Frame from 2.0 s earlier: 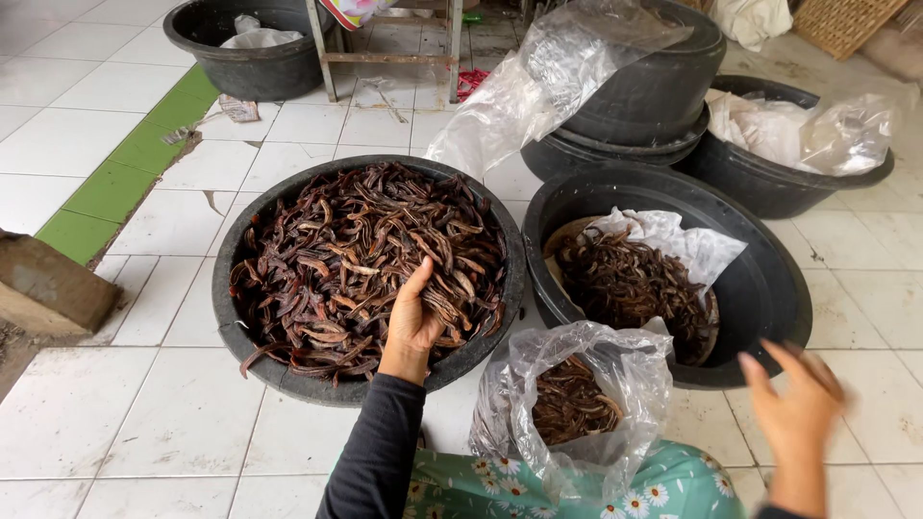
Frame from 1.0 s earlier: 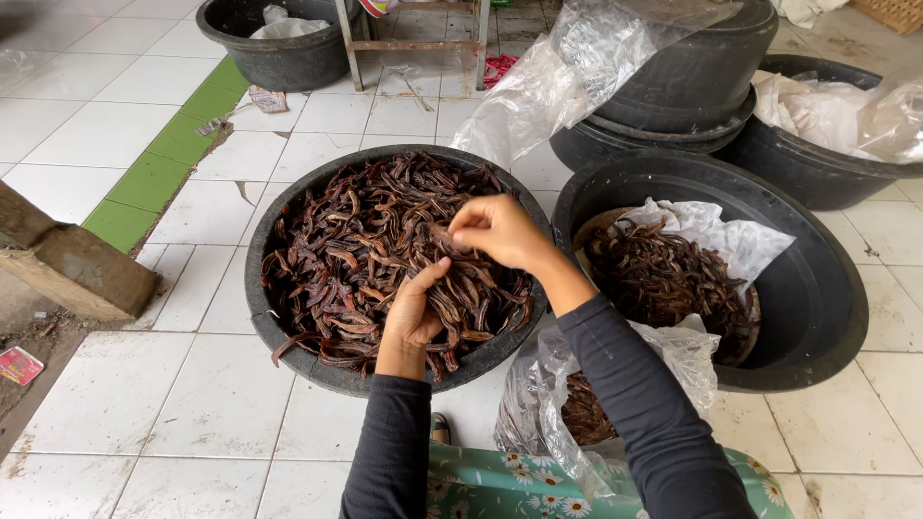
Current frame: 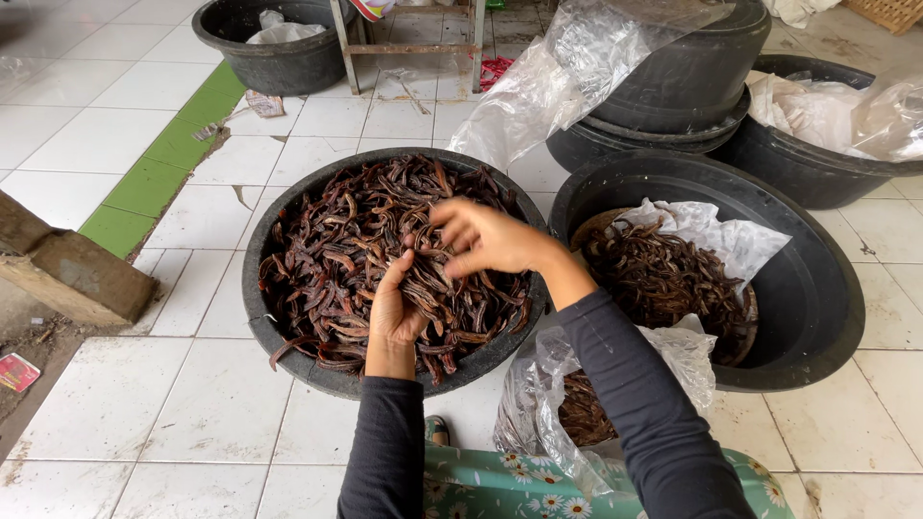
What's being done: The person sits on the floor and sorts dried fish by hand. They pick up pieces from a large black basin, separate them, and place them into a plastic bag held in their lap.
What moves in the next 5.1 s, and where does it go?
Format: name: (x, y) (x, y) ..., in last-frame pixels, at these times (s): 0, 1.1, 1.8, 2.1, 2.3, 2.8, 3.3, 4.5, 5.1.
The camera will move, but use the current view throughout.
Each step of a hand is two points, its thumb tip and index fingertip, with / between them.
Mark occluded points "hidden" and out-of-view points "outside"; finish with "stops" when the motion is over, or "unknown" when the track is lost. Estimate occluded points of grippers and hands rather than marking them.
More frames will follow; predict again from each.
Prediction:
handful of dried fish: (428, 288) (418, 293) (415, 295) (422, 298) (418, 296) (407, 295) (421, 300) (386, 284) (396, 295)
left hand: (409, 251)/(415, 235) (402, 257)/(414, 244) (399, 260)/(409, 246) (410, 265)/(422, 248) (406, 262)/(426, 252) (385, 257)/(397, 247) (408, 269)/(404, 249) (352, 258)/(341, 257) (389, 263)/(383, 258)
right hand: (447, 260)/(440, 211) (441, 256)/(433, 231) (430, 251)/(428, 252) (429, 219)/(429, 222) (421, 199)/(422, 201) (414, 268)/(409, 252) (421, 208)/(416, 191) (436, 245)/(428, 234) (394, 246)/(395, 242)

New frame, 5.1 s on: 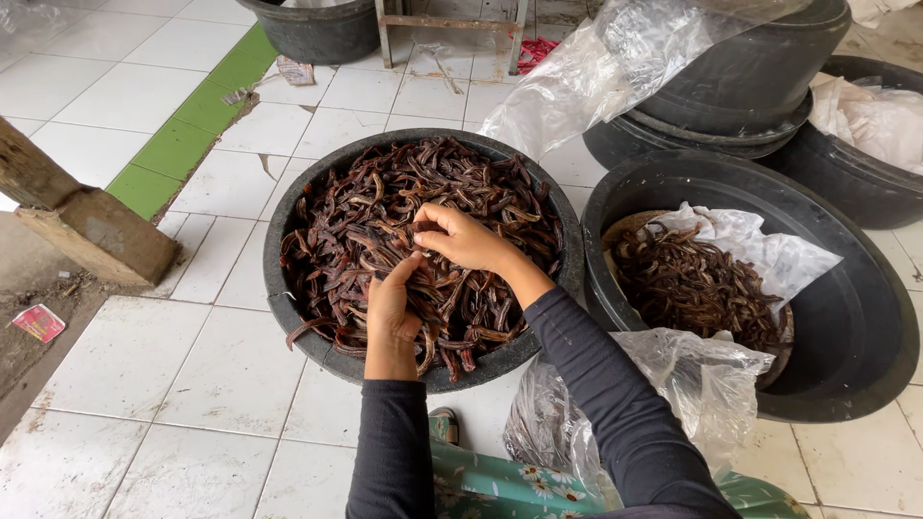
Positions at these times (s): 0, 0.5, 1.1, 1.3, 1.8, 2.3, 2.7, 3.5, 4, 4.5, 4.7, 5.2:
handful of dried fish: (417, 285) (420, 276) (421, 283) (417, 280) (414, 283) (403, 257) (431, 257) (424, 249) (412, 268) (407, 264) (428, 280) (418, 277)
left hand: (413, 253)/(407, 247) (396, 245)/(401, 236) (420, 248)/(417, 232) (427, 250)/(423, 241) (405, 245)/(401, 246) (433, 256)/(425, 252) (456, 271)/(434, 259) (431, 243)/(439, 244) (413, 246)/(422, 247) (413, 247)/(415, 244) (412, 249)/(419, 246) (417, 247)/(422, 242)
right hand: (418, 236)/(420, 232) (415, 222)/(414, 185) (441, 252)/(429, 230) (438, 261)/(422, 238) (441, 226)/(448, 188) (416, 240)/(419, 210) (425, 205)/(431, 202) (437, 226)/(433, 210) (419, 253)/(423, 241) (410, 240)/(411, 224) (419, 235)/(422, 232) (415, 237)/(414, 231)

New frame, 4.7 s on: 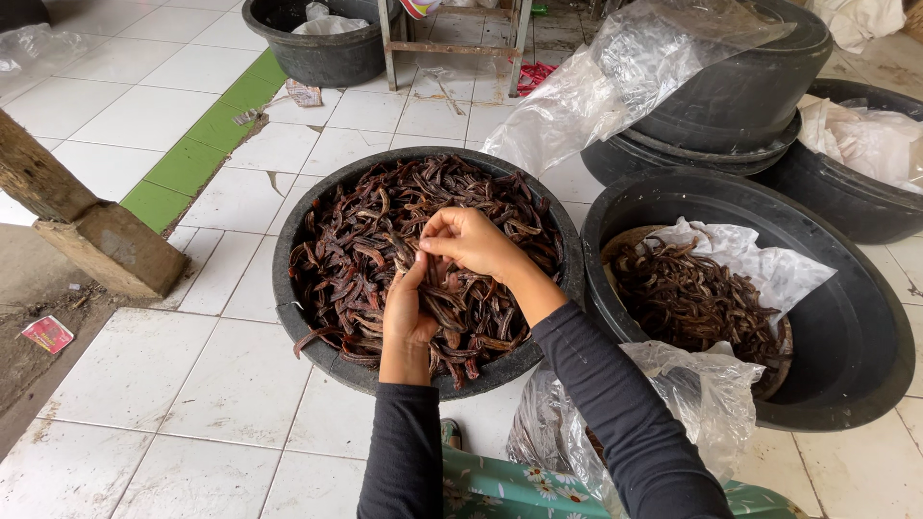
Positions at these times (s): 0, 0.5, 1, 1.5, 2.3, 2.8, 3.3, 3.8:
handful of dried fish: (433, 288) (423, 285) (418, 293) (412, 293) (418, 280) (414, 288) (416, 260) (388, 246)
left hand: (418, 258)/(424, 255) (422, 256)/(427, 251) (385, 254)/(402, 259) (358, 270)/(391, 269) (412, 259)/(415, 254) (396, 257)/(409, 260) (435, 267)/(429, 254) (401, 254)/(388, 233)
right hand: (425, 244)/(427, 241) (421, 245)/(420, 241) (426, 249)/(423, 212) (425, 283)/(424, 243) (440, 249)/(432, 239) (440, 227)/(444, 212) (434, 265)/(432, 250) (474, 257)/(472, 237)

